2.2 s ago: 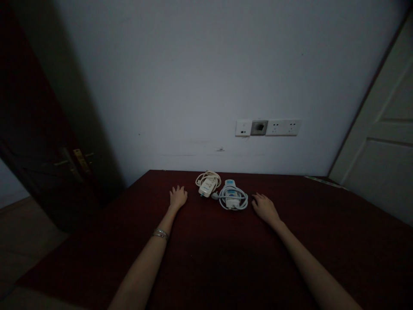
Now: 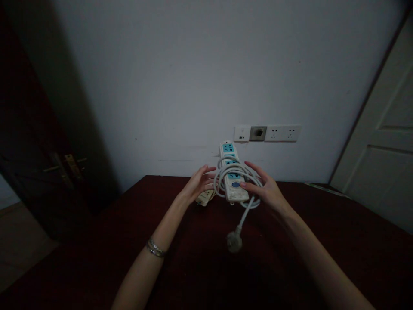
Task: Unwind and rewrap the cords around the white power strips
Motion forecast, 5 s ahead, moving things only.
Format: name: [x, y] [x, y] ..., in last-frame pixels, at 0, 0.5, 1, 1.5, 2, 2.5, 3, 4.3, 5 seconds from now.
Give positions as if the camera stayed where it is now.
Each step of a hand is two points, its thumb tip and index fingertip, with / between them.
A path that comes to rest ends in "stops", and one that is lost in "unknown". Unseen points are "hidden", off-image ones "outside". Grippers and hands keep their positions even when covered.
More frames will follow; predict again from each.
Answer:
white power strip with blue sockets and grey cord: [233, 173] [220, 180] [206, 168] [199, 167] [201, 170] [214, 175] [215, 176] [217, 181] [216, 181]
left hand: [210, 166]/[218, 171] [219, 172]/[220, 172] [205, 165]/[202, 163] [198, 164]/[195, 163] [197, 164]/[197, 164] [210, 167]/[210, 168] [211, 167]/[212, 169] [213, 170]/[214, 172] [213, 172]/[213, 173]
right hand: [240, 183]/[244, 164] [230, 189]/[231, 170] [239, 221]/[230, 212] [240, 204]/[237, 204] [245, 182]/[244, 185] [243, 185]/[242, 177] [242, 190]/[238, 190] [242, 189]/[246, 190] [262, 179]/[262, 175]

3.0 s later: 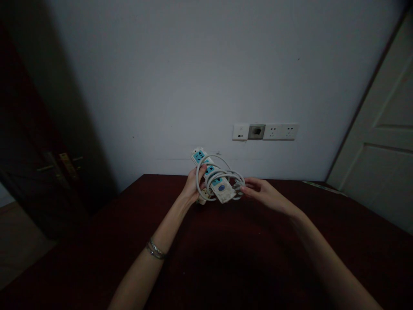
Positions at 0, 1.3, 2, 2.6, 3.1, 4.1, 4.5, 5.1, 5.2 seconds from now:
white power strip with blue sockets and grey cord: [213, 175] [215, 179] [213, 180] [202, 178] [206, 186] [205, 183] [217, 192] [216, 186] [217, 187]
left hand: [208, 165]/[209, 168] [210, 169]/[212, 170] [211, 171]/[210, 171] [197, 163]/[200, 169] [203, 168]/[206, 175] [198, 170]/[209, 174] [212, 177]/[220, 183] [209, 169]/[214, 177] [212, 171]/[215, 178]
right hand: [239, 188]/[236, 188] [239, 187]/[244, 189] [260, 177]/[260, 173] [289, 182]/[290, 176] [295, 168]/[294, 167] [329, 148]/[313, 151] [230, 185]/[242, 182] stops

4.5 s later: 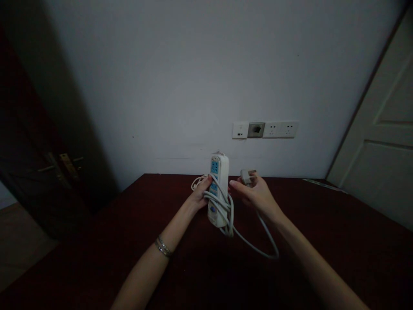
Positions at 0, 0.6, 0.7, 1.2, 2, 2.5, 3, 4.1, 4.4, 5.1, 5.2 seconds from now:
white power strip with blue sockets and grey cord: [218, 190] [217, 184] [218, 186] [218, 188] [212, 180] [206, 178] [210, 179] [219, 187] stops
left hand: [212, 176]/[220, 181] [209, 168]/[215, 176] [212, 170]/[215, 176] [220, 179]/[213, 171] [203, 169]/[215, 166] [197, 166]/[216, 165] [202, 166]/[218, 167] [214, 172]/[223, 177] stops
right hand: [230, 183]/[242, 180] [231, 184]/[241, 182] [232, 182]/[243, 179] [231, 184]/[242, 180] [258, 175]/[246, 180] [237, 192]/[231, 185] [230, 202]/[222, 197] [227, 201]/[226, 197] [227, 197]/[227, 194] [226, 197]/[229, 191] [227, 193]/[230, 182]

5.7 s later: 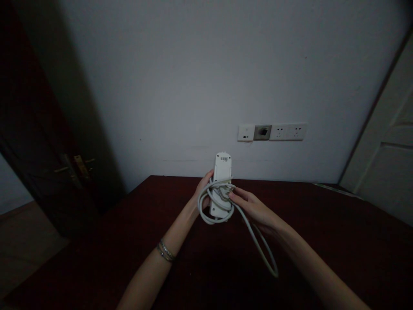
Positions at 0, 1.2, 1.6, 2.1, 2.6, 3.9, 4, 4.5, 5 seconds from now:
white power strip with blue sockets and grey cord: [221, 186] [231, 176] [232, 177] [234, 177] [234, 178] [232, 179] [233, 179] [231, 182] [234, 174]
left hand: [215, 170]/[226, 176] [220, 184]/[223, 183] [224, 188]/[225, 185] [228, 182]/[227, 183] [227, 184]/[228, 183] [229, 186]/[227, 185] [230, 187]/[227, 185] [231, 189]/[231, 187] [234, 190]/[235, 184]
right hand: [227, 195]/[221, 189] [233, 188]/[236, 178] [235, 189]/[236, 180] [236, 188]/[237, 180] [237, 189]/[238, 181] [236, 190]/[236, 184] [236, 189]/[235, 183] [235, 190]/[234, 185] [237, 183]/[236, 179]

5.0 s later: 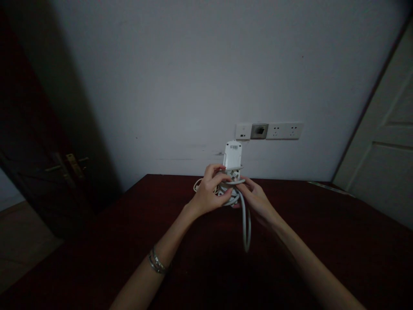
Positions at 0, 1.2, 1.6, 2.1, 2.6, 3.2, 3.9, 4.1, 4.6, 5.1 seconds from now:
white power strip with blue sockets and grey cord: [231, 173] [231, 177] [231, 178] [232, 176] [230, 178] [228, 190] [242, 185] [243, 186] [234, 202] [239, 216]
left hand: [230, 189]/[232, 183] [222, 180]/[224, 178] [229, 185]/[229, 183] [229, 183]/[226, 181] [228, 191]/[223, 177] [228, 194]/[233, 181] [221, 176]/[214, 155] [220, 174]/[210, 153] [201, 162]/[191, 150] [175, 157]/[166, 150]
right hand: [233, 182]/[232, 177] [236, 192]/[233, 181] [232, 189]/[234, 180] [232, 186]/[232, 180] [230, 197]/[229, 183] [238, 184]/[223, 190] [243, 182]/[238, 187] [242, 184]/[239, 186] [235, 197]/[232, 195] [239, 209]/[235, 207]

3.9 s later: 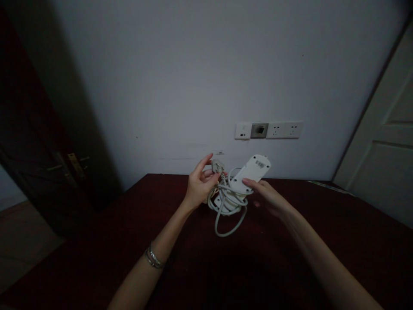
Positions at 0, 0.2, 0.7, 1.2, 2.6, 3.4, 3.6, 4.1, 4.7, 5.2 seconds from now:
white power strip with blue sockets and grey cord: [241, 183] [242, 184] [233, 200] [238, 214] [239, 193] [232, 205] [247, 233] [247, 212] [273, 189] [258, 197]
left hand: [220, 175]/[213, 154] [219, 172]/[209, 152] [200, 161]/[190, 149] [175, 156]/[166, 149] [217, 170]/[218, 170] [186, 156]/[188, 158] [159, 158]/[160, 157] [147, 154]/[148, 153] [201, 174]/[204, 174] unknown
right hand: [242, 180]/[237, 186] [241, 182]/[238, 184] [234, 196]/[231, 194] [238, 207]/[234, 206] [239, 182]/[235, 188] [232, 194]/[224, 196] [235, 211]/[230, 211] [241, 192]/[240, 198] [272, 168]/[276, 178] [255, 177]/[256, 187]

